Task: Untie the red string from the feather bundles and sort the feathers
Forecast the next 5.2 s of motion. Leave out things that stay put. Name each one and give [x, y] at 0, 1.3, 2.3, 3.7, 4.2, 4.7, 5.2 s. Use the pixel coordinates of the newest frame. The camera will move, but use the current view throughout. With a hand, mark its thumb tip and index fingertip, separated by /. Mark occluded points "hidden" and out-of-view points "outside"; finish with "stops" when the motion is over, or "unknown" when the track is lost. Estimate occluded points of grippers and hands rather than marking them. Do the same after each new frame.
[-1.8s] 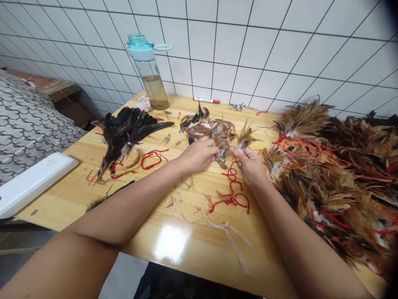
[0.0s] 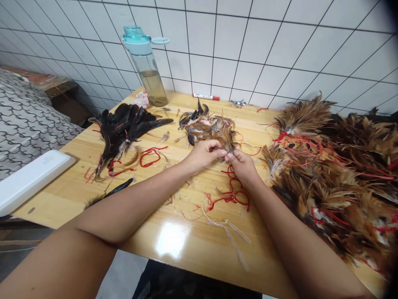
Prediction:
small bunch of brown feathers: [228, 143] [226, 144] [240, 138] [237, 139] [230, 141] [228, 141] [241, 138]
left hand: [228, 153]/[223, 156] [229, 151]/[225, 153] [220, 148]/[218, 150] [218, 148]/[217, 143] [230, 148]/[224, 147] [224, 148]/[222, 147] [218, 157]/[217, 157]
right hand: [226, 154]/[225, 160] [223, 155]/[226, 160] [235, 145]/[234, 152] [232, 147]/[232, 155] [227, 151]/[227, 157] [225, 151]/[227, 156] [235, 145]/[233, 152]

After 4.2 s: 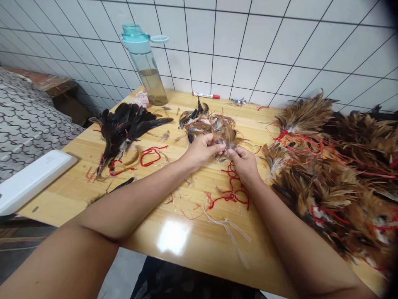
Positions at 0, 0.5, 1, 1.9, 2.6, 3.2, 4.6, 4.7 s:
small bunch of brown feathers: [230, 140] [228, 140] [241, 137] [235, 139] [232, 140] [230, 145] [239, 137] [240, 137]
left hand: [230, 147]/[224, 146] [223, 146]/[221, 145] [218, 156]/[217, 155] [221, 146]/[217, 141] [224, 149]/[220, 147] [226, 154]/[225, 152] [216, 152]/[216, 154] [216, 148]/[216, 149]
right hand: [226, 149]/[227, 156] [225, 150]/[227, 155] [235, 144]/[233, 150] [230, 147]/[229, 153] [227, 148]/[228, 155] [221, 158]/[224, 161] unknown

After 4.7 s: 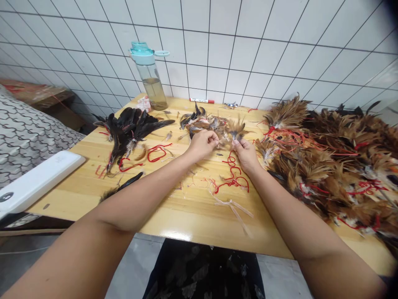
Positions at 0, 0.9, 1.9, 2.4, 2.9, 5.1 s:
small bunch of brown feathers: [236, 131] [228, 135] [232, 136] [228, 137] [222, 138] [220, 131]
left hand: [216, 143]/[217, 143] [226, 143]/[222, 144] [225, 146]/[223, 147] [230, 145]/[225, 147] [230, 148]/[225, 150] [227, 138]/[220, 142]
right hand: [232, 140]/[233, 146] [226, 145]/[232, 151] [225, 144]/[226, 149] [221, 147]/[224, 152] [222, 153]/[224, 157] unknown

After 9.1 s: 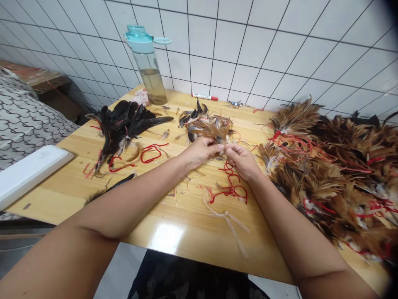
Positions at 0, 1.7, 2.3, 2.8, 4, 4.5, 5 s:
small bunch of brown feathers: [220, 135] [241, 136] [229, 144] [252, 134] [387, 110] [337, 125] [289, 138]
short red string: [227, 168] [231, 168] [218, 163] [214, 161] [211, 169] stops
left hand: [228, 148]/[224, 147] [228, 159]/[226, 162] [217, 146]/[219, 144] [219, 150]/[220, 153] [227, 147]/[229, 144] [214, 160]/[215, 161] [212, 158]/[211, 160]
right hand: [225, 150]/[223, 150] [237, 142]/[239, 152] [229, 149]/[231, 159] [247, 139]/[249, 148] [350, 128]/[352, 132] unknown

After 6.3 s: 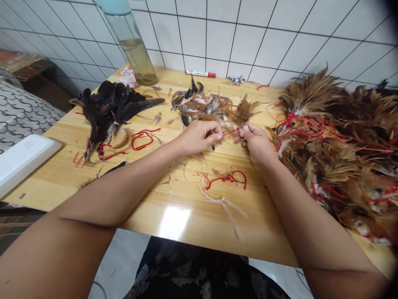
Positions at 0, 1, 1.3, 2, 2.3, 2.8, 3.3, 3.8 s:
small bunch of brown feathers: [243, 114] [255, 109] [258, 108] [245, 116] [243, 118] [258, 108] [259, 109] [250, 112]
short red string: [229, 133] [219, 165] stops
left hand: [219, 137]/[218, 139] [226, 124]/[231, 126] [236, 125]/[236, 127] [236, 124]/[236, 127] [237, 125]/[236, 128] [236, 121]/[241, 112] [233, 117]/[234, 119] [244, 124]/[241, 127]

